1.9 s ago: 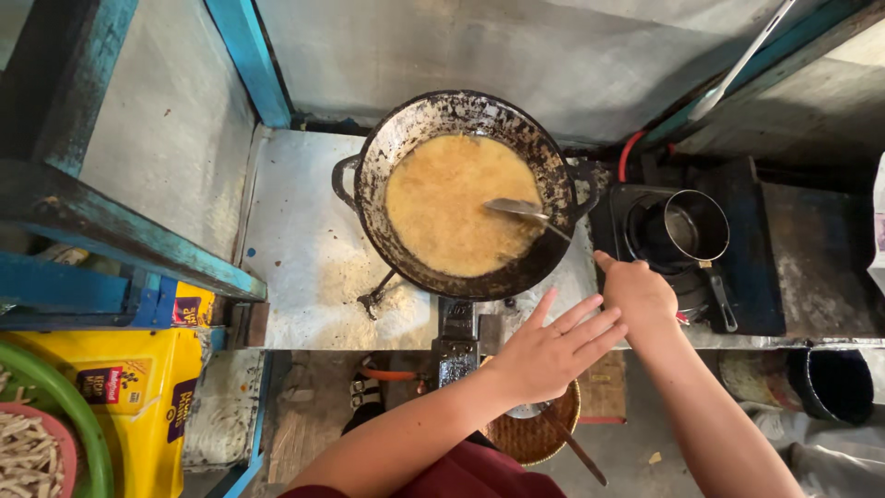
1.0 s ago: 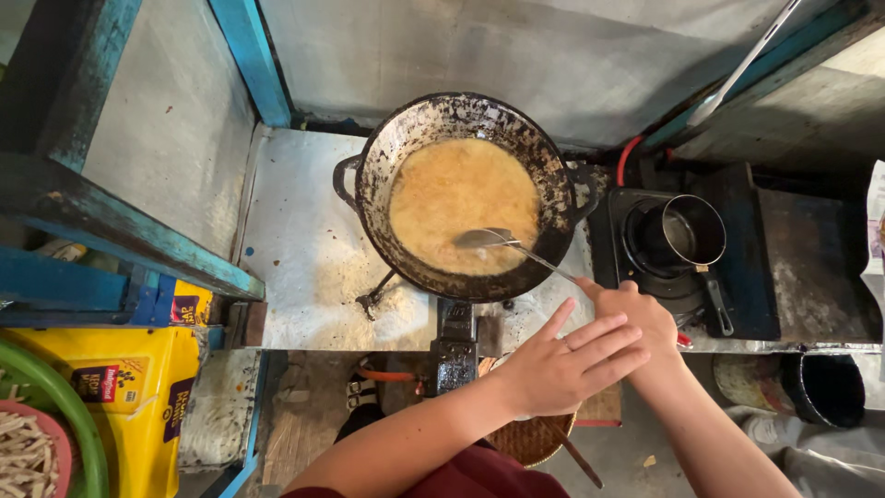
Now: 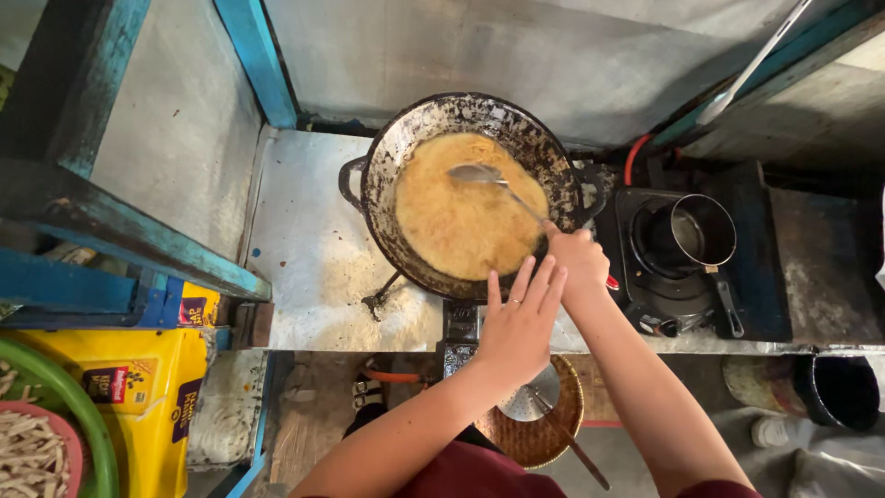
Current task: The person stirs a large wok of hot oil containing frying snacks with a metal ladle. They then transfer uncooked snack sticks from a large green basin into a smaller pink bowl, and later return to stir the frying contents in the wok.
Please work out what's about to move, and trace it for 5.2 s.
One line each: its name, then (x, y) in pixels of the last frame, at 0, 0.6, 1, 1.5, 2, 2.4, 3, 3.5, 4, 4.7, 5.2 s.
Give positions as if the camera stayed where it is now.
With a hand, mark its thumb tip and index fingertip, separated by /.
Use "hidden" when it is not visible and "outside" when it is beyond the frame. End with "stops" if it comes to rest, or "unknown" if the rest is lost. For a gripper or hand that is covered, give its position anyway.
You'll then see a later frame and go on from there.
metal ladle with red handle: (517, 198) (520, 238) (508, 249) (516, 209) (564, 188) (529, 225) (511, 163) (514, 208) (522, 242) (534, 181) (520, 218)
left hand: (538, 333)/(559, 269) (571, 345)/(607, 305) (566, 354)/(596, 304) (553, 341)/(569, 274) (551, 341)/(569, 278) (555, 343)/(571, 280) (538, 344)/(551, 277) (553, 347)/(575, 290) (589, 364)/(619, 335) (552, 355)/(579, 311) (557, 364)/(582, 328)
right hand: (557, 251)/(549, 222) (574, 295)/(565, 257) (563, 302)/(553, 262) (556, 258)/(549, 230) (603, 251)/(593, 219) (568, 276)/(561, 247) (548, 212)/(543, 195) (560, 246)/(547, 226) (590, 288)/(570, 256) (588, 235)/(571, 209) (570, 262)/(554, 240)

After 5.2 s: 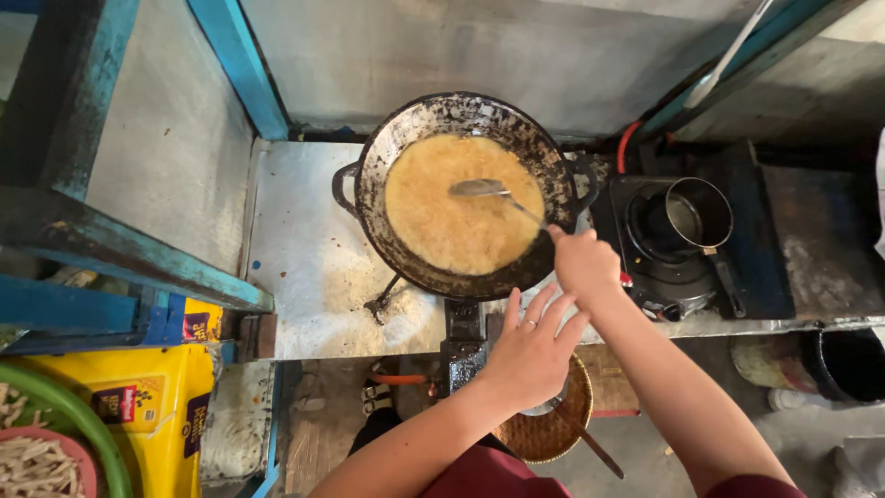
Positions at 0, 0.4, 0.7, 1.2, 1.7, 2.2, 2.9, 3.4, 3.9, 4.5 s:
metal ladle with red handle: (519, 206) (523, 238) (503, 238) (530, 162) (522, 201) (500, 227) (515, 194) (515, 247) (540, 258) (533, 207)
left hand: (563, 350)/(586, 312) (580, 361)/(603, 340) (578, 355)/(597, 333) (562, 354)/(583, 332) (563, 349)/(583, 331) (572, 360)/(592, 340) (547, 348)/(575, 302) (559, 367)/(596, 335) (591, 396)/(640, 359) (552, 379)/(586, 318)
right hand: (571, 248)/(554, 226) (592, 301)/(569, 261) (573, 286)/(548, 253) (567, 208)/(556, 186) (579, 248)/(559, 223) (567, 282)/(541, 246) (561, 250)/(547, 222) (566, 299)/(551, 263) (607, 309)/(588, 275) (594, 253)/(576, 234)

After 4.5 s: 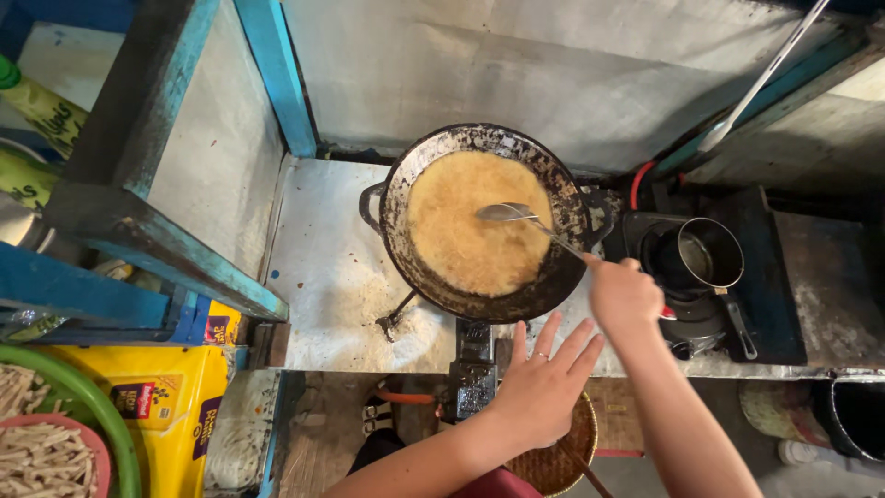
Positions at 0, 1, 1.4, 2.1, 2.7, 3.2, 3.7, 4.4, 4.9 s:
metal ladle with red handle: (546, 230) (557, 232) (573, 257) (561, 207) (521, 242) (569, 221) (528, 247) (559, 332) (558, 439)
left hand: (561, 397)/(596, 338) (580, 350)/(632, 291) (594, 375)/(634, 310) (571, 371)/(604, 310) (575, 374)/(594, 317) (533, 369)/(548, 312) (514, 364)/(525, 313) (394, 393)/(408, 350) (371, 428)/(377, 388)
right hand: (605, 276)/(587, 257) (607, 273)/(596, 251) (610, 285)/(616, 281) (597, 247)/(591, 232) (571, 305)/(566, 264) (612, 280)/(602, 249) (575, 331)/(565, 295) (534, 428)/(545, 409) (551, 489)/(550, 477)

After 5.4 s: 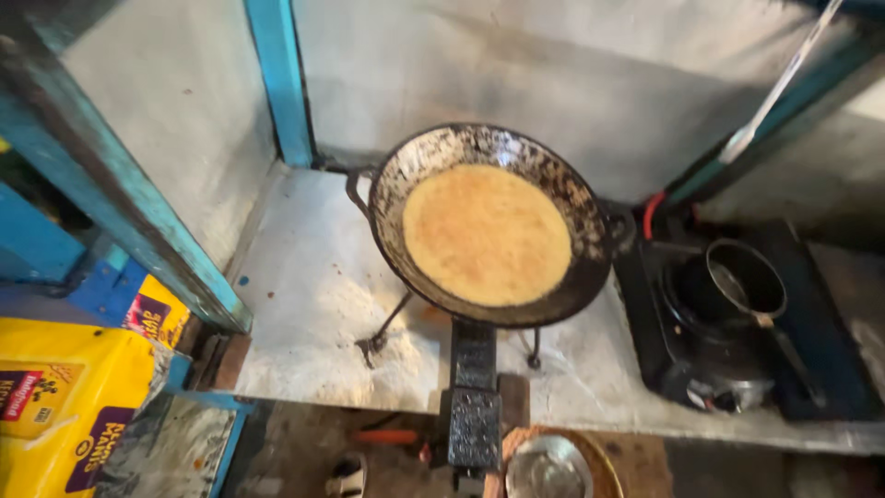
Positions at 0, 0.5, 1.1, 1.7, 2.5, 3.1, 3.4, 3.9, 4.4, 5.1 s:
left hand: (367, 496)/(370, 453) outside outside outside outside outside outside outside outside outside

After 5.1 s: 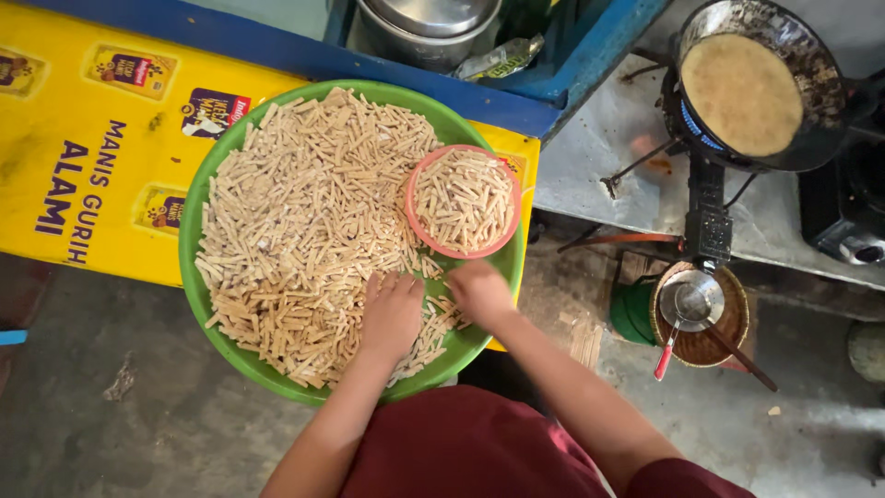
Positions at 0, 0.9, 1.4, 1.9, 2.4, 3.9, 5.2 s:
uncooked snack stick: hidden hidden hidden (463, 275) (436, 277) hidden hidden
left hand: (413, 301)/(417, 282) (429, 291)/(430, 285) (433, 290)/(434, 284) (461, 285)/(460, 277) (440, 286)/(437, 278) (413, 319)/(411, 303) (318, 166)/(315, 154)
right hand: (457, 280)/(457, 278) (496, 215)/(500, 211) (514, 271)/(515, 262) (477, 272)/(475, 264) (514, 194)/(512, 185) (454, 281)/(460, 280) (471, 319)/(478, 295)

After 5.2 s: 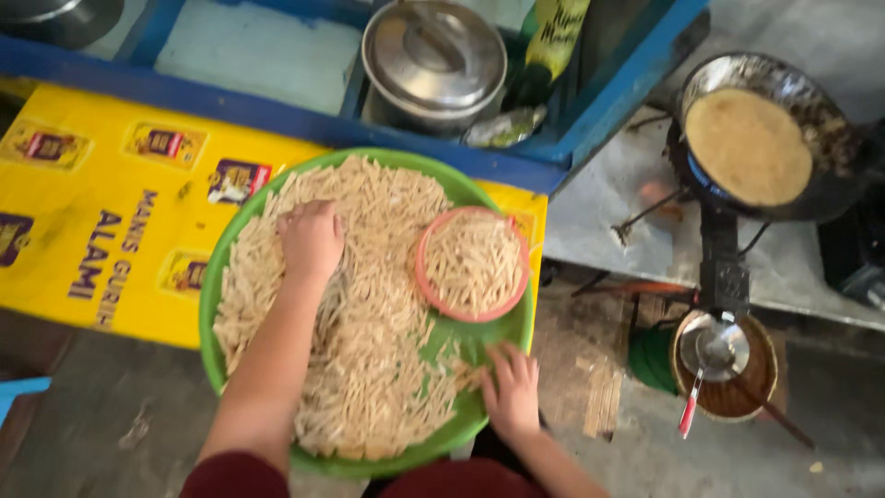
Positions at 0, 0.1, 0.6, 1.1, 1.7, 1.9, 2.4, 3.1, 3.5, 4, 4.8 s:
small clump of uncooked snack sticks: hidden hidden hidden hidden (413, 326) (417, 366) (428, 393) (430, 397) (363, 371) hidden hidden
left hand: (334, 221)/(331, 209) (342, 200)/(338, 188) (343, 174)/(341, 165) (345, 179)/(345, 174) (395, 319)/(396, 302) (408, 371)/(409, 349) (419, 392)/(419, 384) (424, 400)/(422, 387) (367, 373)/(367, 363) (387, 409)/(381, 404) (347, 323)/(351, 322)
right hand: (486, 375)/(493, 350) (489, 392)/(493, 369) (507, 400)/(509, 387) (498, 408)/(501, 402) (447, 369)/(448, 335) (425, 380)/(420, 362) (440, 389)/(439, 378) (442, 395)/(428, 384) (436, 373)/(427, 345) (437, 395)/(429, 386) (421, 401)/(414, 392)

